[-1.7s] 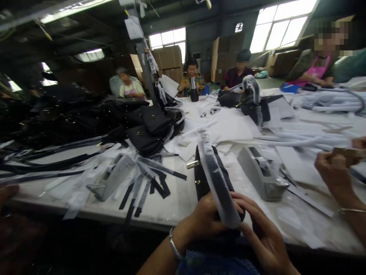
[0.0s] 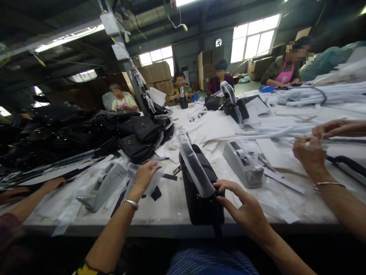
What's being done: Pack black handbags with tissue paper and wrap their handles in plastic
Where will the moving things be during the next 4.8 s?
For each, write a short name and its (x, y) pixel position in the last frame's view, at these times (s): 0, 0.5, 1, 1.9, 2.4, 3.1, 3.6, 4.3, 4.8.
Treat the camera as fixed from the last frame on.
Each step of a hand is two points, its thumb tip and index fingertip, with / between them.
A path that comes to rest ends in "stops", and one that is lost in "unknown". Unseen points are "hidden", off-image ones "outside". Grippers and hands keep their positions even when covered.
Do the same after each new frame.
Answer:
black handbag with wrapped handle: (200, 187) (199, 183) (198, 190) (197, 187) (197, 184) (192, 178) (192, 183) (191, 186) (193, 184)
clear plastic sleeve: (152, 180) (162, 198) (192, 262) outside (201, 254) (201, 228) (202, 232) (199, 241) (196, 221)
left hand: (158, 162)/(156, 162) (169, 185)/(169, 183) (194, 243)/(192, 227) (201, 267)/(195, 241) (201, 226)/(198, 211) (189, 207)/(187, 202) (199, 220)/(200, 215) (185, 227)/(188, 222) (199, 225)/(197, 216)
right hand: (219, 195)/(220, 191) (228, 210)/(228, 201) (209, 233)/(214, 241) (203, 232)/(204, 237) (211, 220)/(206, 222) (200, 206)/(202, 212) (199, 207)/(202, 218) (198, 207)/(209, 230) (197, 208)/(203, 224)

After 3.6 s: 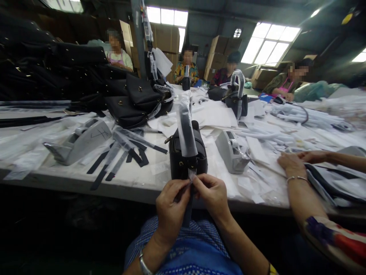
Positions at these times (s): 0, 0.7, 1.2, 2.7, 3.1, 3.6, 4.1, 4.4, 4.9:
black handbag with wrapped handle: (188, 154) (187, 156) (188, 156) (188, 161) (187, 159) (188, 163) (188, 160) stops
clear plastic sleeve: (189, 197) (186, 203) (186, 187) (183, 191) (179, 195) (186, 193) (189, 195) (190, 194) (190, 189)
left hand: (189, 187)/(191, 183) (174, 190)/(176, 188) (188, 191)/(185, 185) (187, 193)/(180, 190) (185, 195)/(183, 189) (183, 195)/(183, 207) (189, 199)/(188, 214) (190, 197)/(189, 214) (187, 196)/(190, 207)
right hand: (192, 176)/(191, 186) (191, 175)/(197, 196) (190, 176)/(191, 191) (218, 183)/(215, 188) (186, 183)/(188, 195) (188, 191)/(186, 192) (186, 190)/(184, 192) (185, 196)/(181, 195) (183, 192)/(177, 189)

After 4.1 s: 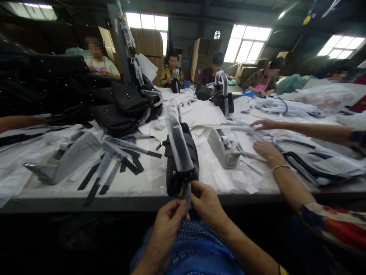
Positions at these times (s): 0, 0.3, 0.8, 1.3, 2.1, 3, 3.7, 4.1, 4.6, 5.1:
black handbag with wrapped handle: (182, 162) (182, 163) (181, 161) (182, 164) (184, 152) (186, 149) (192, 150) (192, 150) (191, 149) (188, 148)
clear plastic sleeve: hidden hidden hidden hidden hidden hidden (163, 167) (164, 196) (161, 224) (163, 224)
left hand: (187, 200)/(188, 215) (187, 198)/(188, 214) (185, 198)/(188, 208) (189, 194)/(192, 203) (176, 179)/(172, 172) (172, 173)/(177, 189) (167, 161)/(165, 162) (164, 191)/(157, 178) (165, 207)/(161, 196) (166, 208)/(162, 198)
right hand: (183, 191)/(181, 193) (182, 198)/(178, 197) (180, 194)/(174, 192) unknown

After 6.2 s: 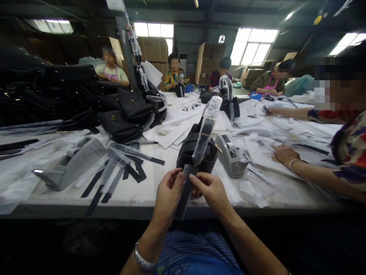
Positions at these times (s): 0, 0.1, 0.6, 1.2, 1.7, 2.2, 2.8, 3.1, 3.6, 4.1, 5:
black handbag with wrapped handle: (197, 154) (196, 155) (194, 157) (193, 157) (193, 162) (193, 160) (193, 163) (193, 160) stops
clear plastic sleeve: (185, 191) (184, 193) (187, 180) (179, 196) (181, 185) (181, 184) (182, 183) (182, 183) (185, 185) (188, 187) (185, 187)
left hand: (185, 174)/(184, 171) (185, 178)/(186, 178) (184, 188)/(189, 179) (175, 182)/(180, 185) (183, 188)/(180, 184) (183, 188)/(178, 184) (185, 189)/(180, 185) (184, 188)/(183, 185) (183, 190)/(185, 195) (187, 191)/(187, 203) (183, 190)/(185, 199)
right hand: (189, 176)/(190, 185) (189, 176)/(191, 187) (192, 167)/(191, 185) (189, 171)/(190, 187) (227, 155)/(224, 158) (248, 151)/(241, 156) (226, 177)/(221, 181) (184, 180)/(185, 191) (188, 185)/(184, 193) (186, 186)/(180, 185) (185, 181)/(175, 187)

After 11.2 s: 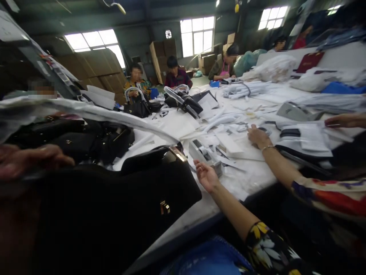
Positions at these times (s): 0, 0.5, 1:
right hand: (199, 161)/(197, 161) (193, 187)/(189, 174) (207, 192)/(193, 187)

